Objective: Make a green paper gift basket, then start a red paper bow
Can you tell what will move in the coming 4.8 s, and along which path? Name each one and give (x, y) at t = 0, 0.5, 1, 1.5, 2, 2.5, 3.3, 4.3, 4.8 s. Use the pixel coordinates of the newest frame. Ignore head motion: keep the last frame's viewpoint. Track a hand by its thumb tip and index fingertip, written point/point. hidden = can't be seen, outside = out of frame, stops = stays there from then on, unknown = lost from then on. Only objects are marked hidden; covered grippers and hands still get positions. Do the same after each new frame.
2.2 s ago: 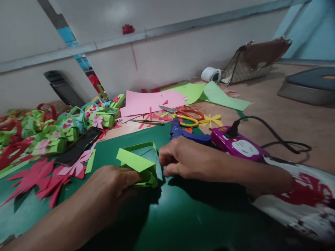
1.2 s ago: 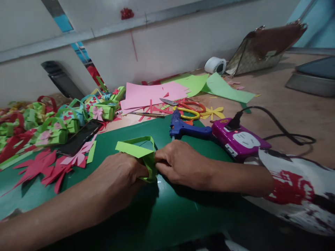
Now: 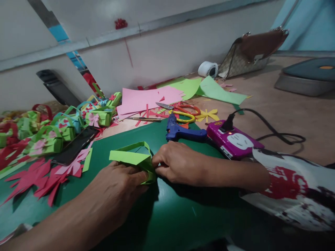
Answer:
green folded paper basket with handle: (136, 162) (134, 161) (128, 165) (127, 161) (126, 162) (120, 166) (121, 166) (124, 161) (130, 153)
right hand: (162, 170)/(166, 177) (162, 166)/(164, 175) (158, 161)/(164, 168) (154, 163)/(163, 168) (148, 139)/(151, 146) (127, 158)/(130, 161) (136, 144)/(136, 145) (150, 162)/(155, 167) (147, 153)/(156, 161)

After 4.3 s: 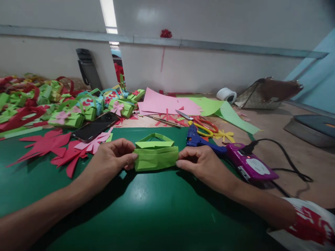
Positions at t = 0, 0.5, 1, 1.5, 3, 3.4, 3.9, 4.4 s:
green folded paper basket with handle: (156, 155) (160, 149) (158, 148) (156, 155) (151, 154) (149, 154) stops
left hand: (142, 155)/(136, 152) (133, 158)/(131, 159) (140, 161)/(139, 162) (138, 165)/(137, 173) (139, 167)/(137, 176) (136, 170)/(132, 178) stops
right hand: (179, 162)/(183, 168) (178, 154)/(186, 163) (178, 155)/(183, 165) (179, 166)/(193, 172) (158, 175)/(161, 180) (160, 173)/(159, 176) (156, 172)/(154, 173) (157, 172)/(153, 175)

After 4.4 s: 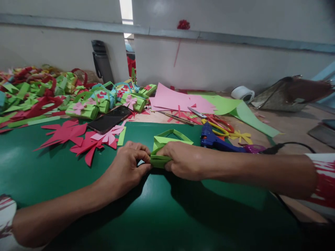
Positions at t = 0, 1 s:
left hand: (151, 165)/(149, 171) (153, 163)/(161, 151)

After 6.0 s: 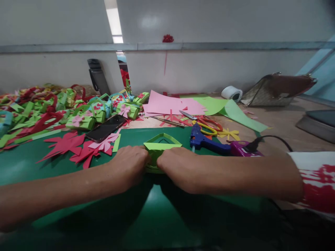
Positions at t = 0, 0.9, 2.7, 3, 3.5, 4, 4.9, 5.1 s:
green folded paper basket with handle: (159, 152) (165, 157) (161, 158) (162, 156) (162, 156) (161, 151) (162, 154) (164, 154)
right hand: (174, 180)/(168, 180) (193, 177)/(193, 181) (180, 171)/(184, 175) (179, 168)/(190, 172) (196, 171)/(194, 170) (177, 160)/(189, 168) (182, 145)/(178, 147) (183, 143)/(180, 148)

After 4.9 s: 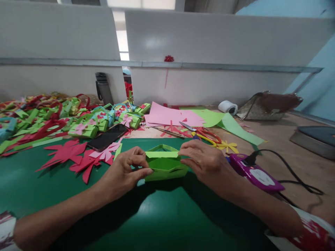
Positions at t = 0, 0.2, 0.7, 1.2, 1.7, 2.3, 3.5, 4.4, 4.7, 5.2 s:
green folded paper basket with handle: (164, 165) (166, 165) (165, 170) (167, 165) (168, 168) (168, 169) (172, 171) (174, 175) (175, 176) (177, 177)
left hand: (152, 168)/(146, 178) (153, 169)/(147, 178) (151, 167)/(143, 174) (153, 167)/(148, 172) (153, 167)/(149, 173) (153, 167)/(150, 173) (158, 170)/(160, 168) (163, 172)/(164, 176) (165, 173)/(167, 179) (167, 174)/(167, 181)
right hand: (183, 157)/(179, 158) (184, 154)/(181, 160) (186, 159)/(181, 166) (182, 154)/(178, 157) (177, 153)/(172, 153) (178, 160)/(175, 158) (177, 158)/(173, 155) (177, 162)/(170, 155) (176, 160)/(171, 155) (177, 162)/(170, 149)

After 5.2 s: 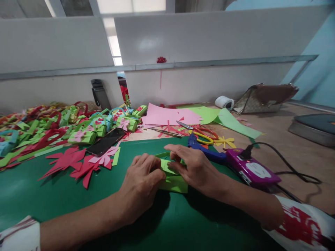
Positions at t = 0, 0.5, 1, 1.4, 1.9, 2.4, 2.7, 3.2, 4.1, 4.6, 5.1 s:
green folded paper basket with handle: (172, 176) (172, 178) (172, 178) (173, 180) (174, 180) (174, 183) (175, 179) (170, 158) (164, 157) stops
left hand: (161, 173)/(163, 180) (162, 175)/(164, 183) (164, 178)/(165, 185) (165, 182)/(168, 189) (165, 182)/(166, 193) (164, 183)/(168, 175) (155, 176)/(161, 166) (159, 161)/(158, 168) (161, 157)/(159, 170) (158, 153)/(161, 159) (158, 154)/(160, 156)
right hand: (171, 161)/(163, 149) (171, 163)/(162, 151) (174, 167)/(163, 150) (174, 165)/(162, 148) (173, 162)/(161, 149) (177, 167)/(164, 156) (181, 167)/(168, 154) (185, 154)/(175, 145) (173, 156)/(169, 152) (173, 158)/(169, 153) (173, 157)/(169, 147)

